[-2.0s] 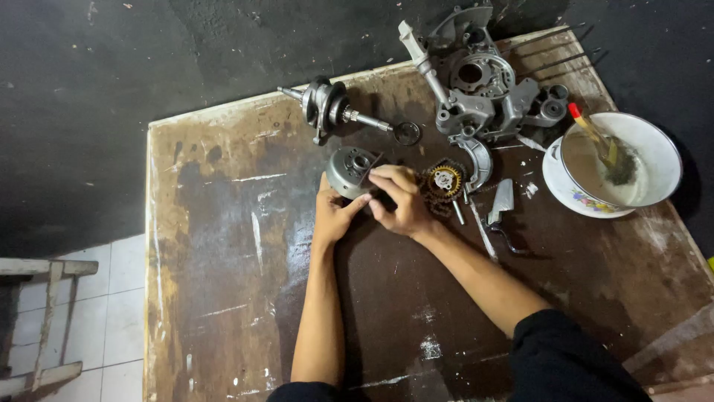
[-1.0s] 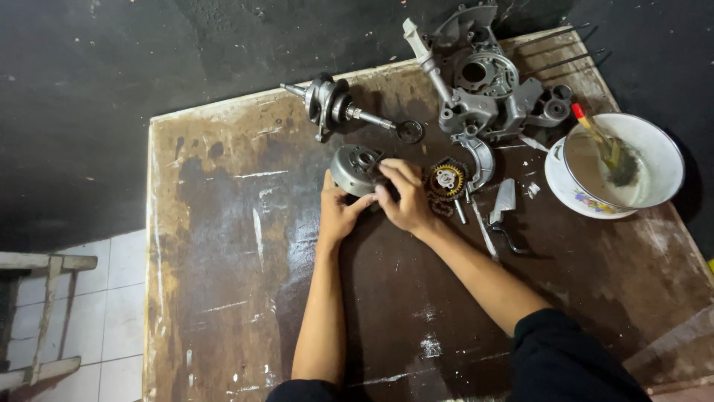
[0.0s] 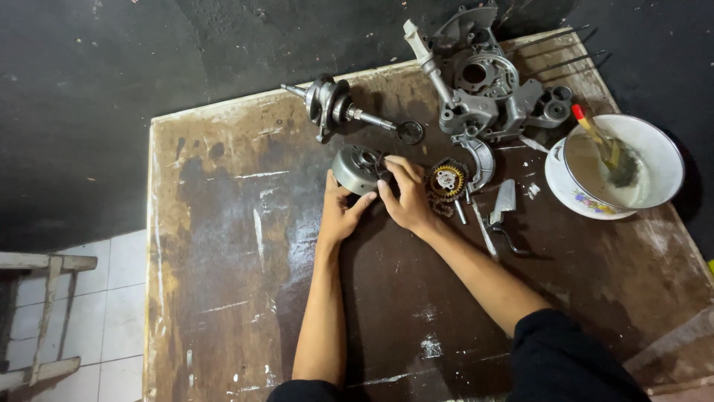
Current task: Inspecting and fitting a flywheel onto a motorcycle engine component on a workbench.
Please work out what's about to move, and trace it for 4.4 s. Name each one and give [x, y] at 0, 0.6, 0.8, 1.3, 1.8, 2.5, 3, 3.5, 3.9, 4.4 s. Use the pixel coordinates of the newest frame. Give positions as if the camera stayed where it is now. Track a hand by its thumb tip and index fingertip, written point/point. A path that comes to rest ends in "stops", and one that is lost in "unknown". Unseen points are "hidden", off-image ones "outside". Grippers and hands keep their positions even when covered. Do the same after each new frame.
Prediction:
dark piece of sandpaper: [383, 173] [371, 176] [380, 175] [368, 178] [376, 173] [376, 174] [368, 181] [372, 171] stops
left hand: [374, 196]/[369, 185] [371, 197]/[366, 186] [373, 196]/[368, 185] [371, 196]/[365, 185] [369, 197]/[364, 187] [373, 197]/[365, 186] [376, 196]/[363, 186] [350, 183]/[355, 186] [371, 192]/[366, 182] [369, 194]/[364, 184]
right hand: [380, 182]/[384, 163] [375, 199]/[373, 179] [378, 188]/[381, 170] [370, 208]/[368, 186] [375, 192]/[376, 175] [377, 187]/[379, 170] [370, 204]/[371, 180] [373, 193]/[376, 169] [378, 184]/[380, 169] [378, 191]/[377, 174]

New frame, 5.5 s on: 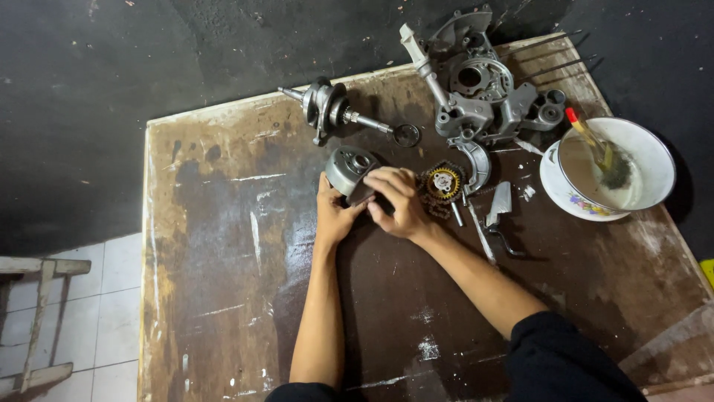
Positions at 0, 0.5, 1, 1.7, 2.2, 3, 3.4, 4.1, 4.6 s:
dark piece of sandpaper: [364, 185] [368, 179] [375, 177] [376, 173] [367, 183] [369, 178] [377, 175] stops
right hand: [372, 203]/[368, 181] [377, 193]/[376, 180] [377, 188]/[374, 171] [375, 187]/[375, 171] [371, 210]/[369, 186] [371, 196]/[373, 177] [378, 185]/[381, 169] [379, 187]/[377, 175] [376, 187]/[380, 167]

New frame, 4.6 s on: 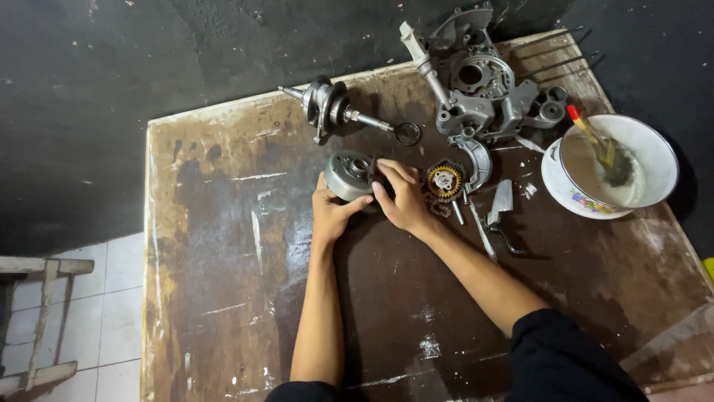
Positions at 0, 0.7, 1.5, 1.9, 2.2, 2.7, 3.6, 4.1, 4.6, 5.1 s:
left hand: [370, 201]/[360, 184] [370, 203]/[360, 187] [366, 203]/[358, 185] [368, 198]/[356, 179] [372, 197]/[358, 179] [370, 196]/[355, 179] [370, 198]/[355, 179] [364, 198]/[358, 186] [367, 198]/[361, 187] [351, 189]/[352, 178]
right hand: [376, 185]/[379, 164] [375, 185]/[375, 164] [375, 198]/[373, 183] [375, 195]/[372, 181] [377, 185]/[376, 174] [374, 196]/[370, 182] [368, 210]/[366, 186] [373, 205]/[370, 188] [374, 200]/[373, 182] [371, 191]/[375, 168]

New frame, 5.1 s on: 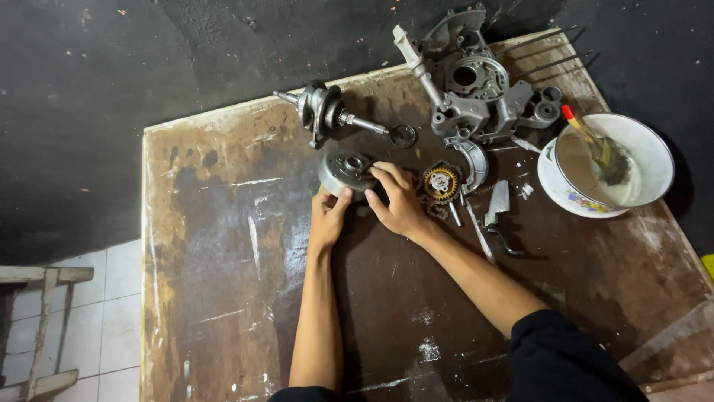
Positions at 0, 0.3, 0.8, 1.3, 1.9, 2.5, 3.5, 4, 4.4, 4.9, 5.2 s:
left hand: [349, 190]/[350, 180] [360, 196]/[357, 185] [365, 201]/[359, 192] [366, 202]/[360, 194] [366, 203]/[360, 193] [367, 201]/[361, 191] [353, 198]/[355, 196] [362, 205]/[361, 199] [362, 204]/[359, 197] [340, 185]/[353, 189] [350, 188]/[357, 186]
right hand: [368, 192]/[372, 170] [370, 195]/[368, 179] [370, 199]/[369, 184] [372, 198]/[369, 183] [368, 208]/[365, 189] [369, 205]/[365, 190] [373, 189]/[374, 175] [372, 202]/[366, 186] [368, 209]/[364, 186] [372, 190]/[374, 172] [373, 197]/[371, 183]

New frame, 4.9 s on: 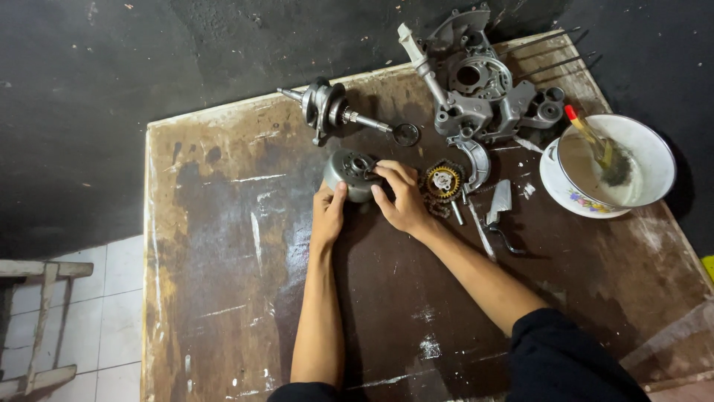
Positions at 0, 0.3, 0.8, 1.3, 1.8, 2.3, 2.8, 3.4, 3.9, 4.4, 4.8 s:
left hand: [342, 183]/[355, 187] [352, 186]/[359, 184] [350, 185]/[357, 185] [351, 187]/[358, 191] [341, 182]/[353, 181] [352, 187]/[356, 183] [363, 194]/[362, 185] [337, 181]/[352, 186] [356, 191]/[359, 187] [335, 180]/[351, 185] [346, 184]/[355, 181]

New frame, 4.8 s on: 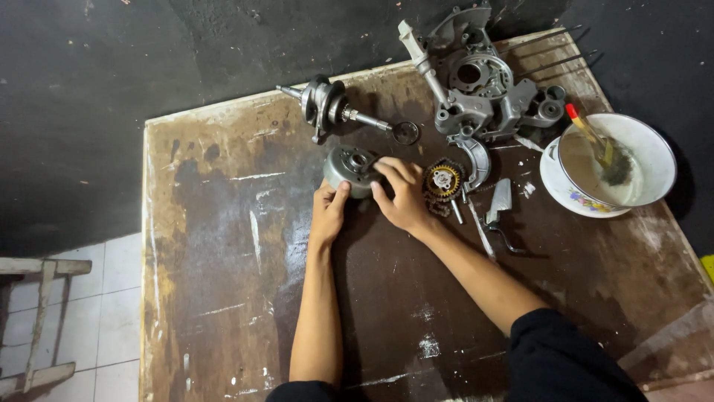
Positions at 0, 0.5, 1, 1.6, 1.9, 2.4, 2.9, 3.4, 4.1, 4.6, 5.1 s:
left hand: [346, 184]/[355, 180] [335, 179]/[349, 181] [344, 181]/[353, 178] [346, 183]/[353, 179] [347, 184]/[355, 180] [346, 184]/[355, 184] [349, 183]/[359, 186] [348, 183]/[356, 183] [335, 182]/[343, 206] [359, 191]/[362, 187] [340, 178]/[358, 184]
right hand: [375, 184]/[376, 166] [370, 200]/[365, 181] [373, 185]/[375, 166] [372, 185]/[373, 165] [373, 184]/[375, 166] [368, 207]/[367, 187] [376, 186]/[374, 171] [377, 180]/[376, 168] [375, 181]/[376, 165] [375, 194]/[370, 180] [378, 178]/[375, 162]

